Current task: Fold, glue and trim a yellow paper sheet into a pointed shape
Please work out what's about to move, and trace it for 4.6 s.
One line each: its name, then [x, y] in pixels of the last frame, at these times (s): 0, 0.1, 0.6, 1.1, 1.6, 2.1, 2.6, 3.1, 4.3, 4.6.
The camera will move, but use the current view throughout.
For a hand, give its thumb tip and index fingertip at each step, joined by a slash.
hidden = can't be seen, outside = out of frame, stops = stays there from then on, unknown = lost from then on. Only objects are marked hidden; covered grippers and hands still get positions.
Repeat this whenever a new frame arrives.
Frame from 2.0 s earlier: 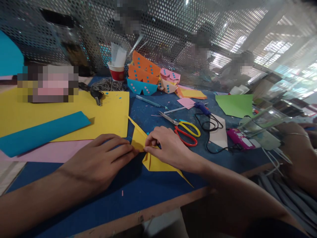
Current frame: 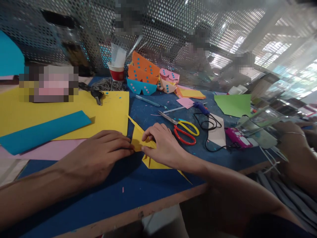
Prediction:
left hand: [116, 151]/[133, 154] [114, 149]/[131, 152] [110, 152]/[133, 152] [116, 156]/[136, 157] [118, 157]/[141, 155] [121, 156]/[141, 154] [119, 155]/[138, 153] [121, 155]/[139, 153] [124, 151]/[140, 150] [125, 147]/[138, 147]
right hand: [144, 147]/[145, 143] [144, 146]/[145, 143] [143, 147]/[145, 143] [142, 147]/[145, 143] [143, 147]/[145, 143] [146, 146]/[146, 142] [146, 147]/[144, 144] [144, 147]/[143, 141] [153, 136]/[146, 135] [149, 136]/[143, 139]

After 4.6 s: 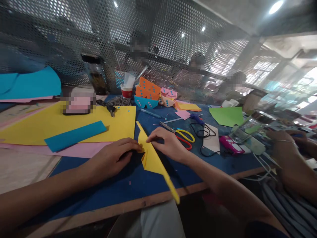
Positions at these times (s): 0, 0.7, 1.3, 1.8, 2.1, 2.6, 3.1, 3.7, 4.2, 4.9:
folded yellow paper shape: [149, 152] [141, 128] [141, 129] [141, 128] [140, 128] [137, 127] [133, 130] [131, 135] [133, 163] [133, 160]
left hand: [132, 150]/[142, 151] [138, 142]/[132, 144] [139, 143]/[132, 146] unknown
right hand: [152, 142]/[146, 144] [150, 125]/[147, 126] [151, 127]/[147, 128] [150, 127]/[147, 127] [150, 128]/[147, 128] [150, 126]/[147, 127] [147, 134]/[140, 137] [152, 118]/[150, 122] [128, 140]/[137, 141] [133, 133]/[143, 135]

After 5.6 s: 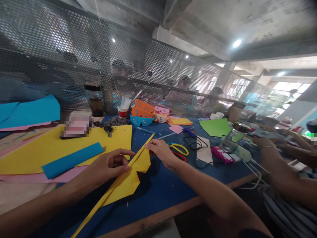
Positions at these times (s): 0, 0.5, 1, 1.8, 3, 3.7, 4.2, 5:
folded yellow paper shape: [133, 171] [127, 171] [129, 177] [131, 175] [131, 175] [132, 180] [131, 170] [130, 153]
blue marker pen: [146, 130] [146, 130] [146, 131] [143, 139] [171, 144] [158, 159] [178, 135] [161, 146]
translucent blue marker cap: [139, 128] [139, 128] [139, 128] [133, 135] [139, 147] [141, 143] stops
left hand: [133, 167]/[133, 158] [129, 164]/[129, 161] [131, 170]/[135, 167] [133, 152]/[130, 146] [139, 157]/[141, 156] [134, 171]/[141, 171] unknown
right hand: [137, 143]/[147, 149] [161, 128]/[159, 131] [146, 132]/[147, 129] [143, 143]/[143, 143] [164, 146]/[158, 142] [155, 166]/[148, 159] [167, 129]/[167, 131] [145, 161]/[151, 145]

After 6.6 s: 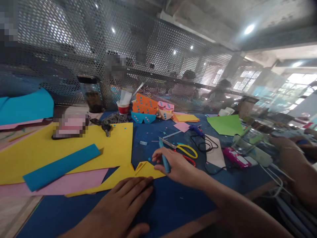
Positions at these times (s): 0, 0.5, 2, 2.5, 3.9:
folded yellow paper shape: [134, 174] [135, 174] [133, 177] [133, 177] [141, 172]
blue marker pen: [165, 159] [180, 163] [179, 176] [178, 177] [181, 173]
left hand: [147, 225]/[155, 191] [147, 225]/[157, 192] outside/[153, 195] outside/[154, 195] [103, 235]/[121, 200]
right hand: [153, 168]/[152, 160] [167, 154]/[161, 161] [162, 171]/[165, 178] [162, 172]/[165, 179] [171, 170]/[167, 168]

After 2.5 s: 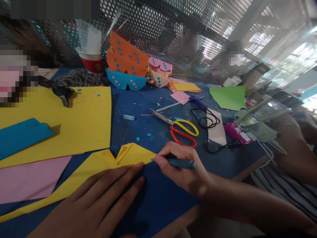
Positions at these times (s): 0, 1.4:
folded yellow paper shape: [115, 163] [126, 157]
blue marker pen: [177, 163] [179, 156]
left hand: [132, 231]/[144, 183] [80, 229]/[98, 194]
right hand: [155, 156]/[159, 165] [167, 152]/[162, 149]

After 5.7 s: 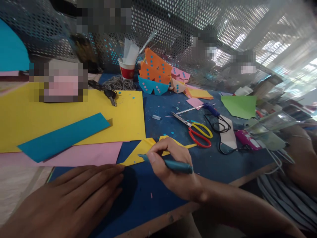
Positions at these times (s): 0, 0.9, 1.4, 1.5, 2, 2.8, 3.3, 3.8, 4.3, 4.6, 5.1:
blue marker pen: [169, 163] [198, 124] [189, 115] [187, 115] [184, 120] [180, 120] [181, 120] [180, 120] [181, 121] [183, 121] [176, 115]
translucent blue marker cap: [157, 117] [157, 117] [159, 115] [160, 115] [162, 114] [165, 116] [165, 117] [165, 117] [169, 117] [171, 118] [165, 112]
right hand: [145, 155]/[150, 161] [200, 111]/[189, 108] [186, 115]/[181, 109] [185, 115]/[178, 110] [188, 117]/[176, 122] [183, 117]/[173, 120] [183, 116]/[174, 123] [182, 118]/[173, 122] [181, 120]/[174, 122] [182, 121]/[176, 125] [177, 116]/[173, 114]

